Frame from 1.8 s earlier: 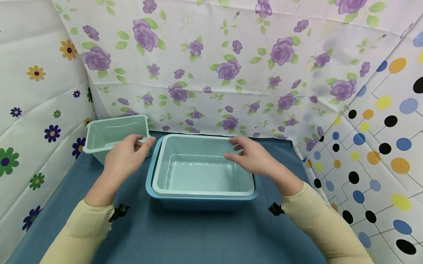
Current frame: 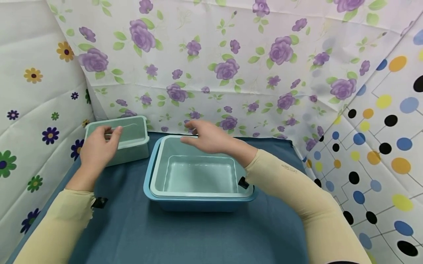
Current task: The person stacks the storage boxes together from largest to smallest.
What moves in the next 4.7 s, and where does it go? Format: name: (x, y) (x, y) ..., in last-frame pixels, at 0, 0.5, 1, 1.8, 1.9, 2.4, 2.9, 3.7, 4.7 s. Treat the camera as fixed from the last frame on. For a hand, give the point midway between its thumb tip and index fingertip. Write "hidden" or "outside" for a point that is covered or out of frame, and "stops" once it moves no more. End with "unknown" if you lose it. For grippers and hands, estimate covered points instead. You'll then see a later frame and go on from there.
left hand: (115, 127) (109, 126) (105, 127) (101, 128) (100, 128) (96, 130) (92, 133) (93, 142) (91, 146)
right hand: (181, 132) (173, 128) (162, 130) (156, 130) (154, 129) (149, 127) (147, 125) (148, 137) (146, 140)

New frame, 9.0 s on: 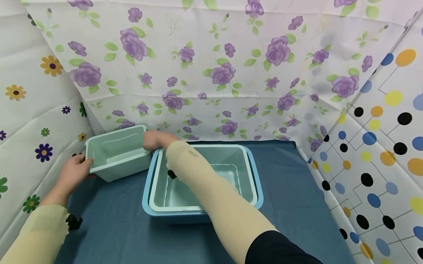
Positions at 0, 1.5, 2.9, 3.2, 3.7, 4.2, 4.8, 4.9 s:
small mint green storage box: (118, 152) (115, 144) (110, 136) (109, 136) (107, 133) (106, 131) stops
left hand: (94, 157) (93, 149) (84, 140) (83, 141) (80, 139) (79, 137) stops

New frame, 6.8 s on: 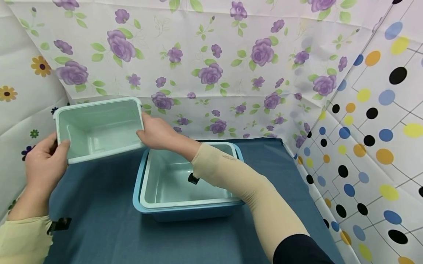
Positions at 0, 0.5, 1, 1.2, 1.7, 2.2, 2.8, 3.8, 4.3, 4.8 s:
small mint green storage box: (100, 130) (103, 129) (104, 128) (105, 126) (110, 125) (115, 124) (121, 126) (133, 127) (139, 128) (145, 130)
left hand: (67, 136) (69, 134) (70, 131) (71, 130) (74, 129) (79, 129) (86, 130) (96, 129) (102, 129) (109, 130)
right hand: (138, 121) (141, 120) (144, 118) (145, 117) (150, 115) (156, 116) (161, 118) (170, 119) (176, 120) (182, 122)

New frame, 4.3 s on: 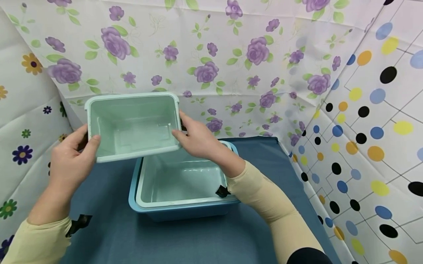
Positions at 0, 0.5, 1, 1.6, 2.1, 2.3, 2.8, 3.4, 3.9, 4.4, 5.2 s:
small mint green storage box: (135, 127) (141, 128) (147, 129) (154, 129) (158, 129) (160, 130) (167, 131) (173, 134) (176, 136) (176, 137) (177, 143)
left hand: (97, 128) (104, 129) (111, 129) (116, 129) (120, 130) (123, 130) (129, 130) (136, 132) (139, 134) (140, 136) (140, 138)
right hand: (172, 119) (178, 121) (183, 122) (188, 124) (192, 124) (194, 125) (200, 128) (205, 130) (207, 132) (209, 133) (211, 135)

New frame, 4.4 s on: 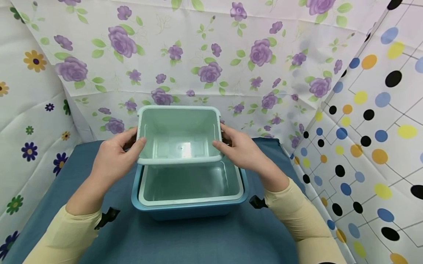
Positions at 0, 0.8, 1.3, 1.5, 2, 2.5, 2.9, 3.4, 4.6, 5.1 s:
small mint green storage box: (179, 135) (180, 140) (180, 142) (181, 144) (181, 147) (183, 150) (183, 153) (184, 155) stops
left hand: (144, 132) (144, 134) (145, 136) (146, 138) (146, 140) (147, 143) (147, 144) (150, 147) (150, 151) (150, 151)
right hand: (212, 132) (213, 134) (214, 136) (214, 137) (214, 139) (215, 142) (214, 144) (214, 146) stops

